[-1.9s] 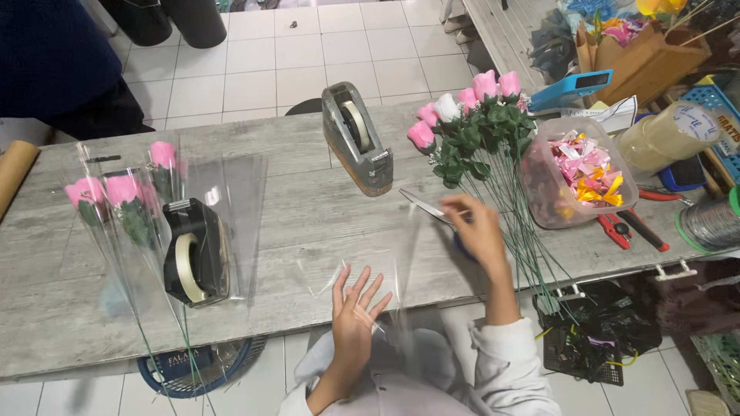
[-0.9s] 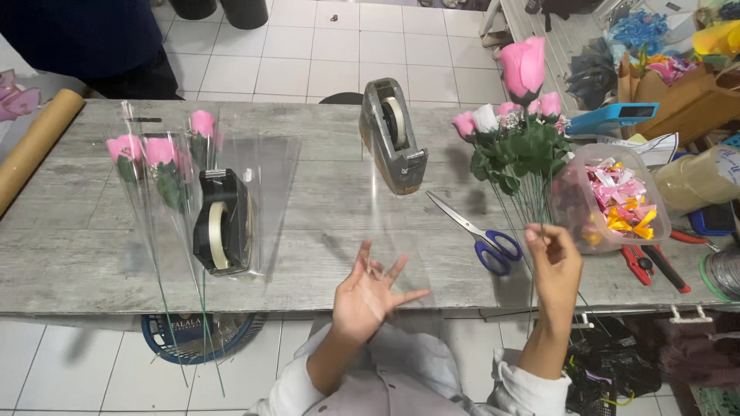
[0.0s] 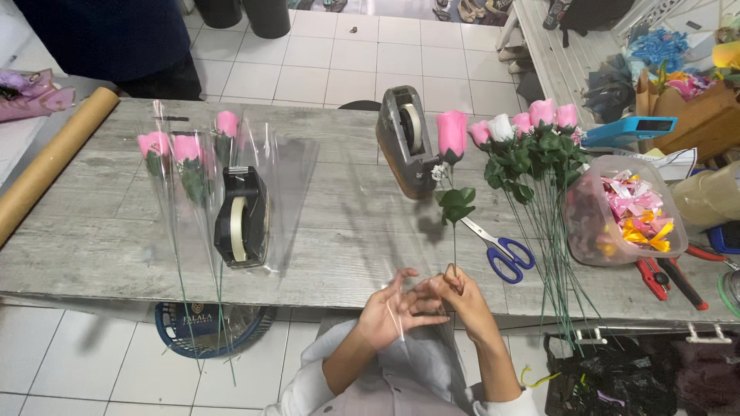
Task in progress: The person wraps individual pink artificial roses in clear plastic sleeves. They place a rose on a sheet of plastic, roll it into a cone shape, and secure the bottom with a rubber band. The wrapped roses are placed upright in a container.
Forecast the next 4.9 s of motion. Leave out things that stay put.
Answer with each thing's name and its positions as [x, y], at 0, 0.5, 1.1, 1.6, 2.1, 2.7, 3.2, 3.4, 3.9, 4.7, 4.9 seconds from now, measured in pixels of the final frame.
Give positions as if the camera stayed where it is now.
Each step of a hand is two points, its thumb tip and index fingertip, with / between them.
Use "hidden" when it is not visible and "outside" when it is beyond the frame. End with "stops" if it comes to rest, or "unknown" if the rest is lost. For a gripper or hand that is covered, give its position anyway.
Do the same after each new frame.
pink artificial rose: [454, 206] [448, 201] [517, 179] [471, 201] [439, 227] [429, 223] [402, 241] [405, 247] [410, 247] [404, 256] [396, 260]
clear plastic sheet: [393, 260] [386, 245] [439, 255] [427, 263] [414, 259] [419, 259] [411, 253] [407, 255] [414, 263] [425, 259] [414, 265]
left hand: [400, 276]/[415, 275] [403, 288]/[426, 273] [381, 287]/[398, 303] [396, 299]/[416, 306] [395, 298]/[414, 303] [393, 296]/[412, 302] [392, 296]/[411, 301] [393, 296]/[412, 299] [395, 297]/[414, 302] [396, 296]/[408, 311] [394, 297]/[406, 310]
right hand: [435, 280]/[454, 289] [427, 281]/[456, 281] [507, 249]/[522, 257] [494, 271]/[504, 278] [470, 282]/[468, 279] [461, 265]/[469, 275] [441, 287]/[444, 284] [447, 294]/[452, 288] [479, 342]/[479, 320] [490, 331]/[487, 319] [487, 328]/[489, 325]

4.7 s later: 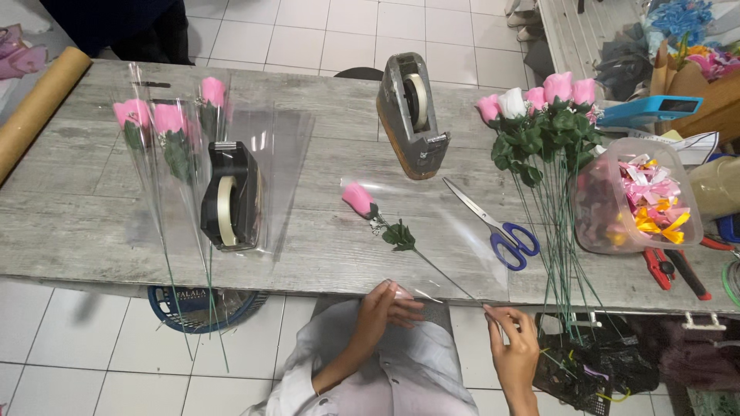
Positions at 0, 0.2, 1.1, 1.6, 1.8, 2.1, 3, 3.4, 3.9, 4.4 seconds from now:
clear plastic sheet: [425, 245] [415, 252] [434, 253] [440, 253] [440, 256] [438, 254] [442, 251] [431, 245] stops
left hand: [395, 284]/[407, 300] [393, 287]/[405, 300] [415, 260]/[411, 221] [414, 254]/[413, 212] [416, 254]/[413, 213] [417, 256]/[414, 213] [420, 251]/[411, 212] [456, 297]/[471, 279] [479, 300]/[486, 305] [479, 302]/[493, 305]
right hand: [490, 320]/[487, 308] [488, 318]/[489, 315] [499, 328]/[496, 328] [516, 329]/[508, 322] [509, 324]/[509, 317] [520, 321]/[518, 313] [516, 321]/[510, 323] [508, 329]/[504, 327] [512, 324]/[511, 324] [517, 324]/[515, 324]

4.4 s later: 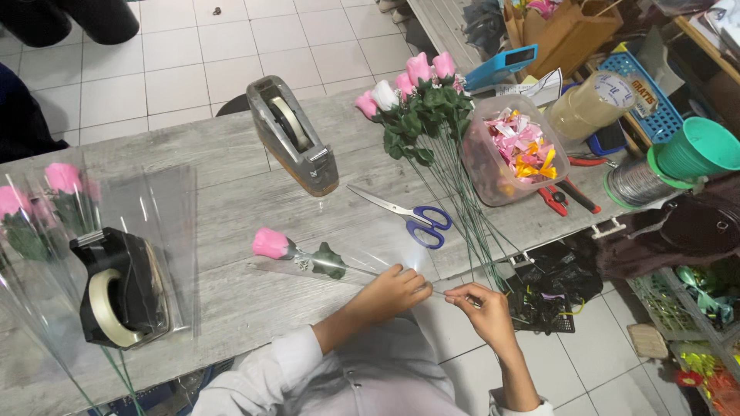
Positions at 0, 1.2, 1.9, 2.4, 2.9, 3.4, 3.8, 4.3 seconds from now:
left hand: [412, 290]/[424, 288] [380, 296]/[360, 269] [381, 309]/[373, 265] [378, 292]/[366, 261] stops

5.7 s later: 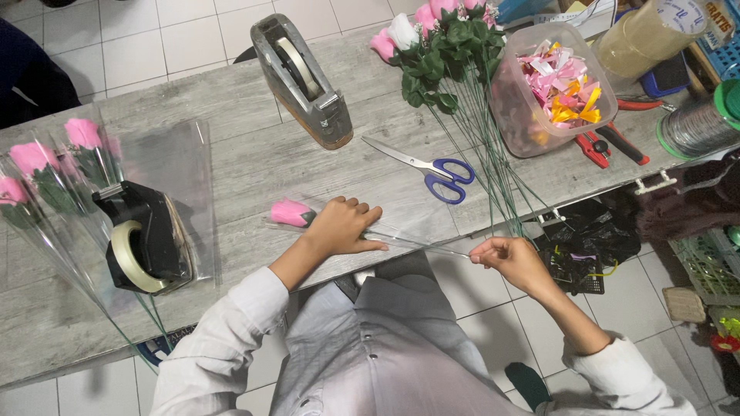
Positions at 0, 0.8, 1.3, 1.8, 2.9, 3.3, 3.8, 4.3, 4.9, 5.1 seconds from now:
clear plastic sheet: [375, 222] [365, 218] [378, 216] [373, 218] [374, 230] [369, 237] [367, 232] [369, 228] [364, 225] [359, 223]
left hand: [385, 251]/[372, 218] [408, 248]/[401, 226] [429, 255]/[414, 236] [425, 256]/[409, 236] [396, 254]/[381, 230] [374, 252]/[379, 234] [376, 241]/[377, 226] [370, 232]/[369, 224] [389, 242]/[384, 232] [387, 240]/[384, 230]

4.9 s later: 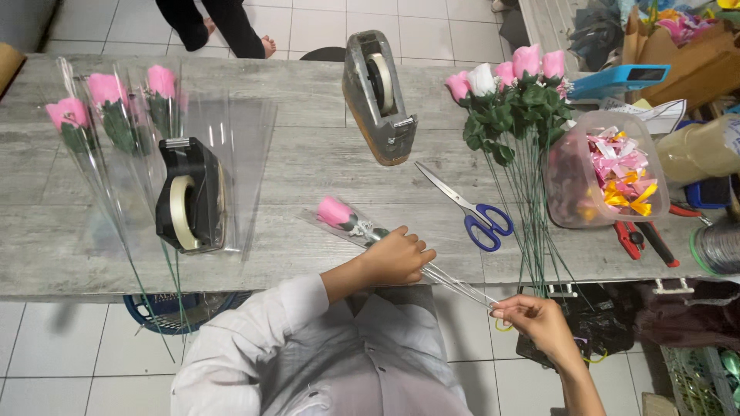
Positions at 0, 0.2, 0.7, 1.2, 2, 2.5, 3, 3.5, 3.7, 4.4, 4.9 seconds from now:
pink artificial rose: [386, 243] [384, 242] [392, 246] [385, 242] [340, 236] [342, 224] [341, 212] [333, 206] [327, 205] [334, 202] [302, 206]
clear plastic sheet: [399, 246] [396, 243] [399, 243] [388, 242] [344, 236] [340, 224] [333, 206] [325, 195] [318, 193] [326, 186] [291, 194]
left hand: [419, 269]/[418, 258] [419, 267]/[419, 257] [397, 274]/[390, 228] [438, 296]/[439, 295] [365, 235]/[361, 230] [340, 208]/[336, 186] [388, 237]/[383, 227] [345, 238]/[367, 246] [342, 228]/[359, 237] [344, 228]/[359, 243] [319, 209]/[335, 224]
right hand: [499, 313]/[494, 309] [501, 308]/[494, 305] [496, 313]/[491, 311] [482, 321]/[481, 319] [433, 318]/[436, 318] [425, 309]/[427, 307] [427, 304]/[427, 303] [418, 306]/[424, 303] [405, 297]/[401, 293] [404, 304]/[396, 304] [400, 301]/[395, 292]

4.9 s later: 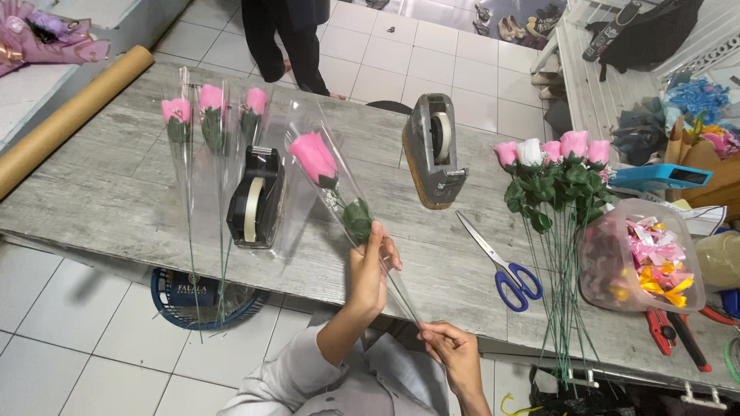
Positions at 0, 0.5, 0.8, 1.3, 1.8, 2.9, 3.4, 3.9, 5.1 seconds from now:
pink artificial rose: [357, 222] [358, 222] [359, 218] [367, 221] [354, 223] [370, 236] [407, 241] [424, 246] [393, 269]
clear plastic sheet: [350, 209] [348, 206] [347, 205] [353, 205] [344, 210] [355, 222] [400, 238] [419, 264] [406, 270]
left hand: [376, 225]/[387, 242] [372, 252]/[394, 263] [370, 248]/[393, 255] [389, 250]/[393, 265] [385, 237]/[384, 244] [375, 256]/[370, 206] [403, 244]/[371, 211] [418, 265]/[409, 273] [437, 292]/[427, 280]
right hand: [424, 333]/[420, 324] [419, 334]/[413, 327] [418, 329]/[414, 320] [419, 336]/[411, 330] [417, 327]/[417, 318] [452, 322]/[450, 313] [491, 334]/[489, 323] [508, 338]/[503, 331] [486, 344]/[491, 327]

